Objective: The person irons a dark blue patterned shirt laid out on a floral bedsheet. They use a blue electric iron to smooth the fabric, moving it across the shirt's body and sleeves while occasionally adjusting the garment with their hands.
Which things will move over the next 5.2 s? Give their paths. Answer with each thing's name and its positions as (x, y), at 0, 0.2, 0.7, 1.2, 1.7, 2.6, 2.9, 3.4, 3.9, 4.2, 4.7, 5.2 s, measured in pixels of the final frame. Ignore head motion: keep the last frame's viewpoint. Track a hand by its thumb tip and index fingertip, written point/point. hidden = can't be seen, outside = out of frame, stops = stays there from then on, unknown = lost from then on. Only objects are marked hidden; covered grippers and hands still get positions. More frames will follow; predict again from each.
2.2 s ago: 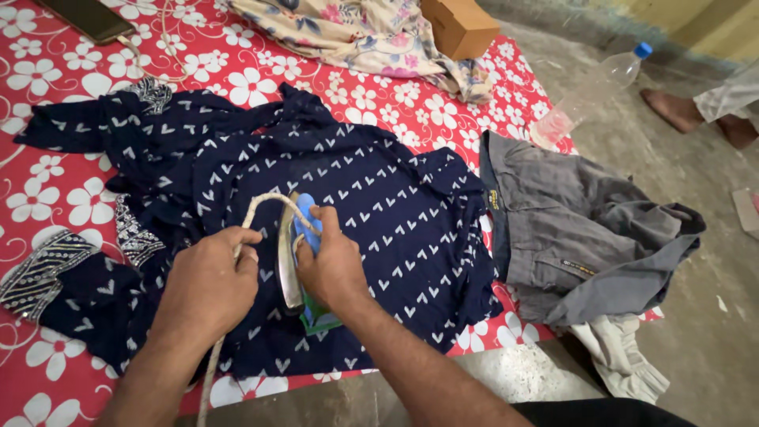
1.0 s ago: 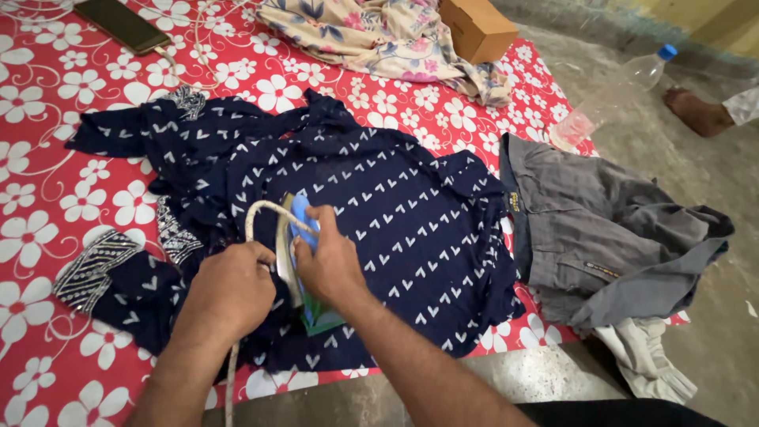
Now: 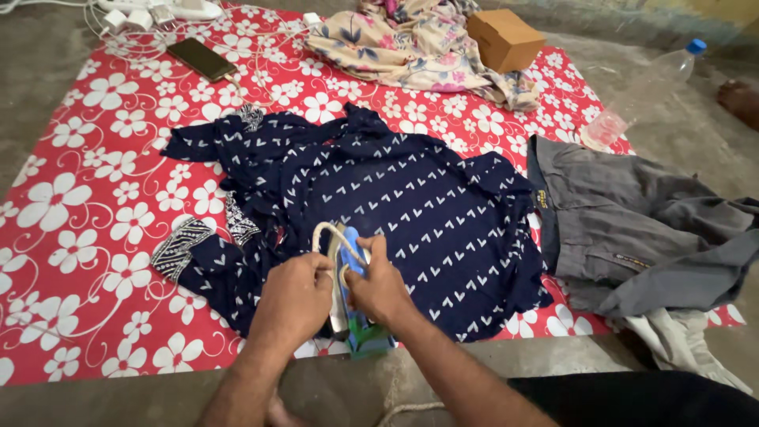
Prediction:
blue electric iron with cord: (353, 288) (353, 299) (355, 298) (375, 298) (390, 290) (419, 280) (429, 299) (444, 296) (460, 284) (478, 283) (491, 288) (494, 296)
left hand: (326, 270)/(329, 264) (324, 280)/(329, 279) (324, 276)/(328, 273) (343, 277)/(347, 267) (355, 284)/(358, 269) (359, 294)/(373, 277) (366, 298)/(379, 284) (377, 314)/(397, 288) (394, 311)/(413, 286) (408, 317)/(422, 288) (410, 318)/(425, 299) (422, 312)/(435, 295)
right hand: (347, 272)/(361, 243) (350, 285)/(364, 255) (355, 277)/(364, 252) (379, 279)/(389, 252) (394, 272)/(403, 244) (420, 262)/(431, 236) (433, 282)/(444, 258) (449, 279)/(458, 254) (469, 270)/(479, 245) (491, 275)/(498, 249) (506, 284)/(513, 257) (503, 280)/(511, 255)

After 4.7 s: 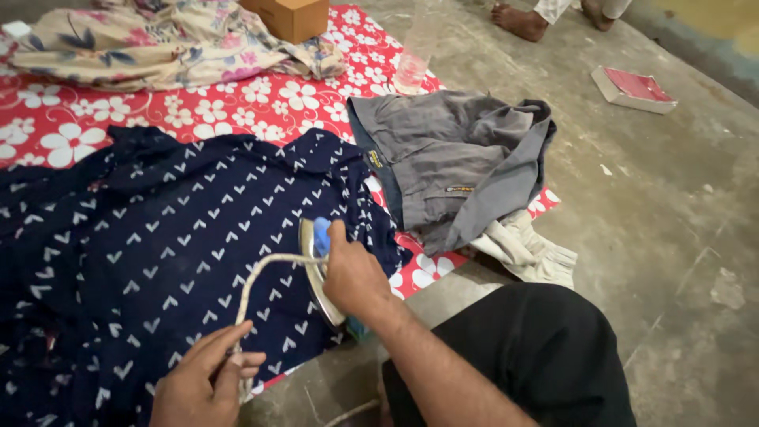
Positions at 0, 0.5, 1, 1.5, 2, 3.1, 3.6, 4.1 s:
blue electric iron with cord: (325, 275) (331, 281) (318, 288) (294, 289) (273, 296) (174, 344) (141, 363) (128, 362)
left hand: (234, 352)/(249, 322) (230, 346)/(244, 318) (214, 342)/(230, 311) (189, 349)/(206, 314) (171, 350)/(189, 324) (67, 385)/(84, 352) (53, 386)/(80, 353) (51, 384)/(72, 357)
right hand: (338, 265)/(336, 234) (333, 262)/(333, 234) (317, 267)/(320, 237) (292, 269)/(294, 239) (268, 274)/(273, 245) (168, 327)/(171, 292) (132, 348)/(140, 308) (116, 347)/(124, 310)

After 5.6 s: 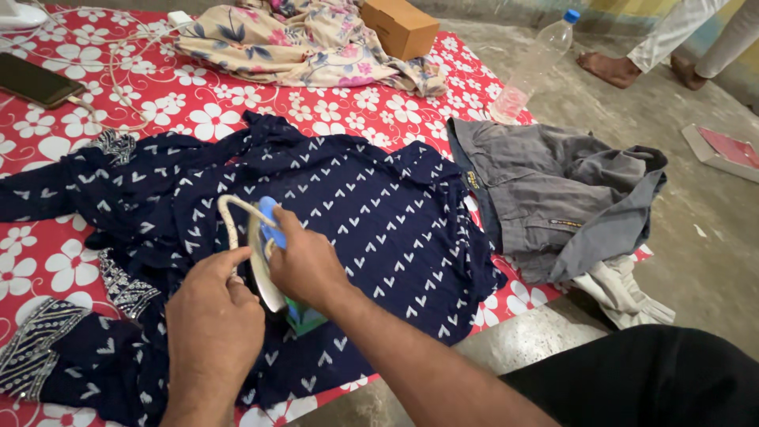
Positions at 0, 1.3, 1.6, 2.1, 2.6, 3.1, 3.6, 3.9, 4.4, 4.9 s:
blue electric iron with cord: (277, 263) (342, 254) (351, 238) (376, 237) (416, 227) (436, 219) (422, 218) (404, 199) (380, 185) (362, 186)
left hand: (233, 280)/(245, 251) (298, 267)/(305, 246) (312, 265)/(313, 253) (334, 266)/(338, 240) (373, 259)/(378, 244) (372, 251)/(377, 238) (352, 235)/(358, 220) (345, 213)/(353, 196) (338, 217)/(341, 195) (326, 217)/(327, 198)
right hand: (276, 247)/(277, 205) (344, 242)/(344, 204) (352, 225)/(351, 191) (379, 223)/(380, 192) (416, 212)/(419, 185) (437, 203)/(442, 177) (416, 205)/(420, 177) (397, 184)/(402, 157) (375, 169)/(381, 145) (358, 168)/(362, 142)

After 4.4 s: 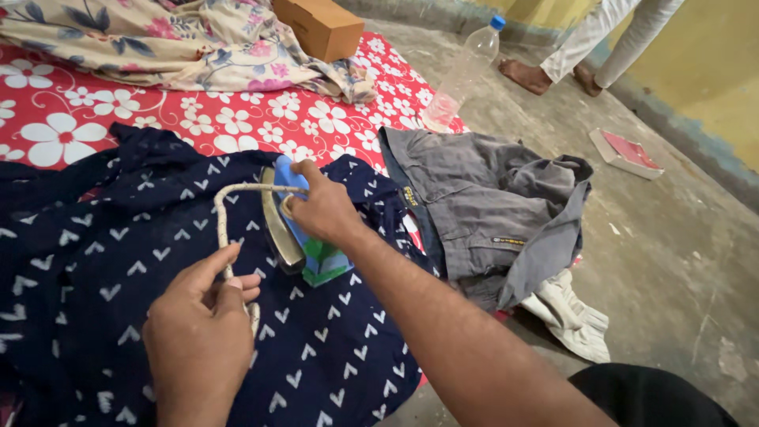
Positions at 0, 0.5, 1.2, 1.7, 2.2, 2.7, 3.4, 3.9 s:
blue electric iron with cord: (298, 219) (273, 223) (242, 238) (212, 249) (184, 266) (145, 289) (104, 323) (183, 300)
left hand: (229, 284)/(236, 248) (212, 283)/(214, 253) (169, 288)/(173, 257) (148, 294)/(151, 257) (101, 307)/(106, 268) (103, 314)/(85, 283) (50, 338)/(36, 313) (130, 349)/(132, 321)
right hand: (289, 200)/(296, 168) (265, 201)/(271, 165) (231, 215)/(236, 175) (199, 227)/(203, 185) (167, 245)/(170, 198) (123, 271)/(127, 214) (70, 310)/(78, 245) (173, 283)/(172, 230)

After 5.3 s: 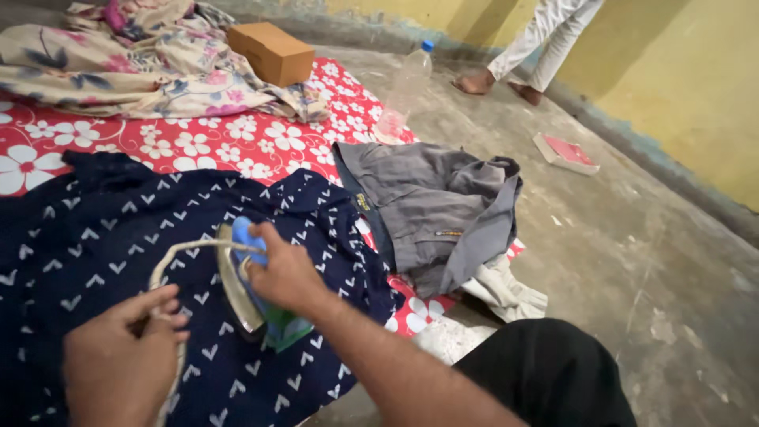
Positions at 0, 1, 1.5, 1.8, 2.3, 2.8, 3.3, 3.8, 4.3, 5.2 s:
blue electric iron with cord: (257, 282) (110, 356) (22, 379) (34, 392) (22, 376) (74, 396) (100, 367) (125, 339) stops
dark blue patterned shirt: (172, 291) (172, 291) (128, 316) (148, 318) (147, 324) (139, 335) (162, 328) (99, 329) (197, 314) (199, 313)
left hand: (162, 311)/(176, 290) (100, 342)/(122, 361) outside/(11, 342) (3, 342)/(27, 344) outside/(16, 348) (45, 361)/(62, 367) (94, 358)/(83, 370) (130, 330)/(138, 326) (127, 330)/(127, 322) (131, 337)/(133, 331)
right hand: (250, 265)/(253, 230) (112, 333)/(102, 328) (142, 400)/(139, 375) outside outside/(113, 426) (249, 281)/(245, 261) (344, 237)/(345, 232) (58, 239)/(31, 191) (292, 154)/(292, 155) (321, 196)/(321, 194)

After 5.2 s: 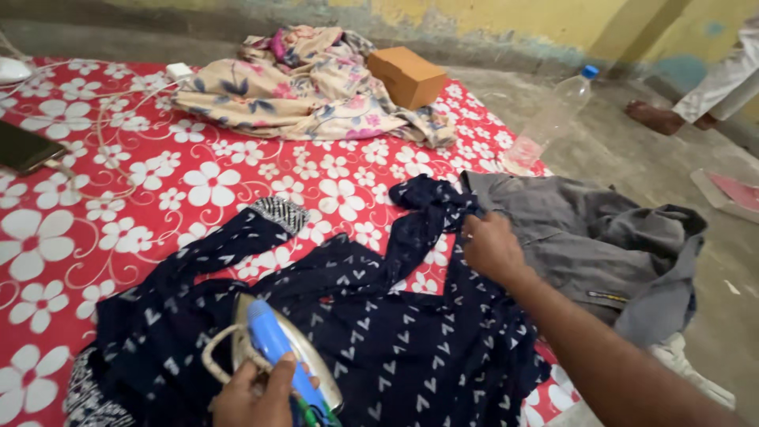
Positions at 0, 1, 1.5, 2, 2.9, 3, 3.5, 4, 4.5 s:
dark blue patterned shirt: (326, 330) (339, 322) (330, 327) (331, 303) (334, 314) (338, 310) (339, 307) (343, 315) (346, 310)
left hand: (289, 355)/(288, 348) (289, 355)/(287, 346) (291, 354)/(293, 350) (285, 358)/(285, 354) (290, 360)/(289, 355) (293, 362)/(290, 361) (282, 353)/(289, 350) (273, 342)/(283, 340) (280, 352)/(284, 352)
right hand: (468, 231)/(466, 228) (530, 236)/(536, 229) (410, 224)/(420, 181) (584, 166)/(586, 166) (444, 192)/(459, 161) (422, 207)/(434, 164) (392, 395)/(381, 362) (381, 377)/(371, 364) (515, 265)/(509, 255)

